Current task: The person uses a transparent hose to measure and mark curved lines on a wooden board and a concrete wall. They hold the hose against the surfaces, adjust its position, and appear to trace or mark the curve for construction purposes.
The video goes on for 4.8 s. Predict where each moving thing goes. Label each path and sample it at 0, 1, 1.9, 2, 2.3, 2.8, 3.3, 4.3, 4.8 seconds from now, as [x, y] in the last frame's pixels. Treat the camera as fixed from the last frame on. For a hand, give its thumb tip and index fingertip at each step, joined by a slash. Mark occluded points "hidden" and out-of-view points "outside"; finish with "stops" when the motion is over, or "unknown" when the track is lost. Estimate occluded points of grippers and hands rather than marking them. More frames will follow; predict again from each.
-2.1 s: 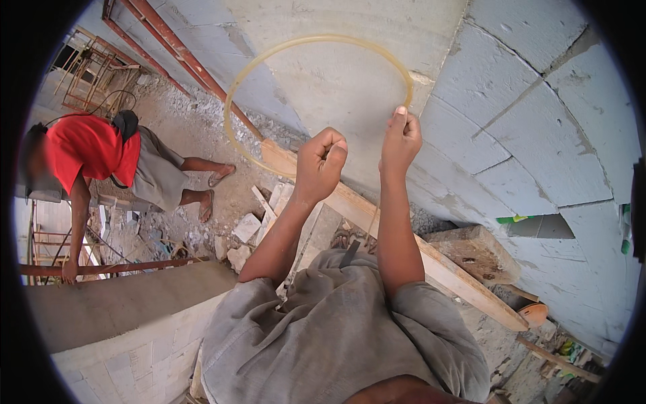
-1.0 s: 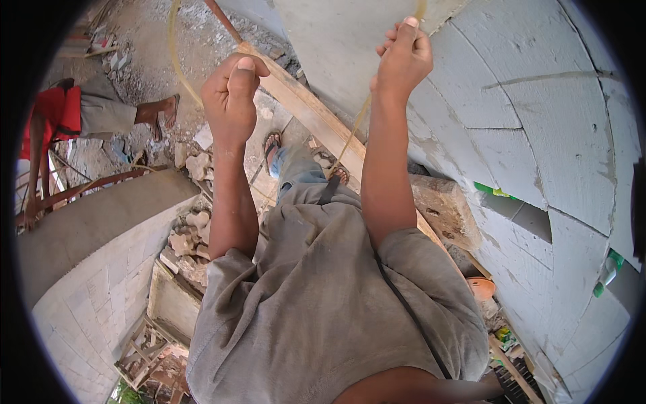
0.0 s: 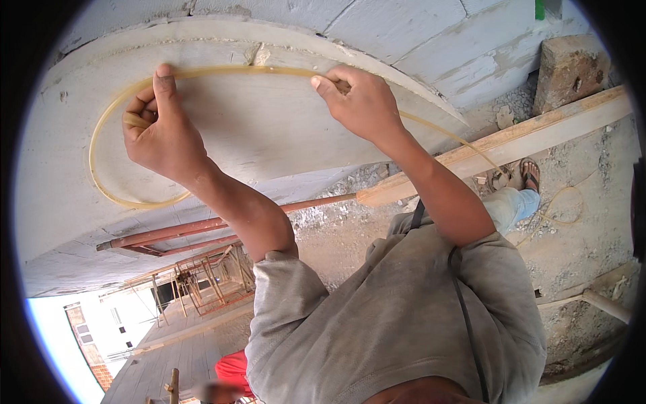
translucent yellowish hose: [242, 70] [258, 67] [246, 74] [245, 73] [244, 66] [243, 64] [249, 64] stops
left hand: [166, 63]/[163, 88] [206, 56]/[173, 81] [192, 59]/[174, 93] [191, 60]/[174, 94] [198, 53]/[182, 87] [202, 52]/[179, 83] [204, 53]/[181, 84] [204, 55]/[182, 86] [206, 55]/[183, 89]
right hand: [315, 83]/[327, 91] [312, 87]/[323, 91] [293, 91]/[311, 91] [291, 90]/[309, 91] [287, 84]/[307, 89] [283, 85]/[299, 82] [294, 80]/[297, 68] stops

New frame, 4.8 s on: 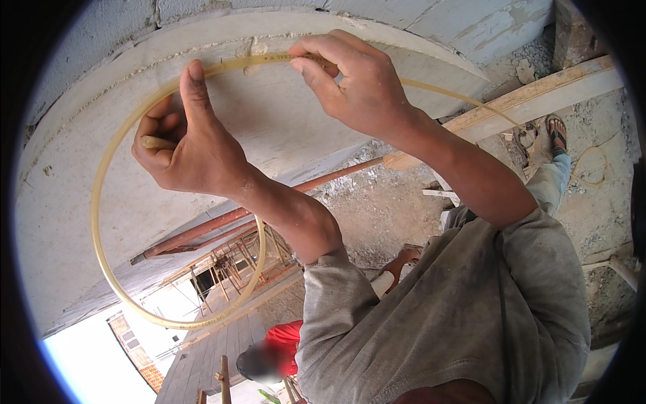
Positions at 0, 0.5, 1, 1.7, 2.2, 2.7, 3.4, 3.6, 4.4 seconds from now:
left hand: [191, 67]/[176, 109] [191, 68]/[176, 106] [187, 68]/[177, 105] [179, 72]/[176, 103] stops

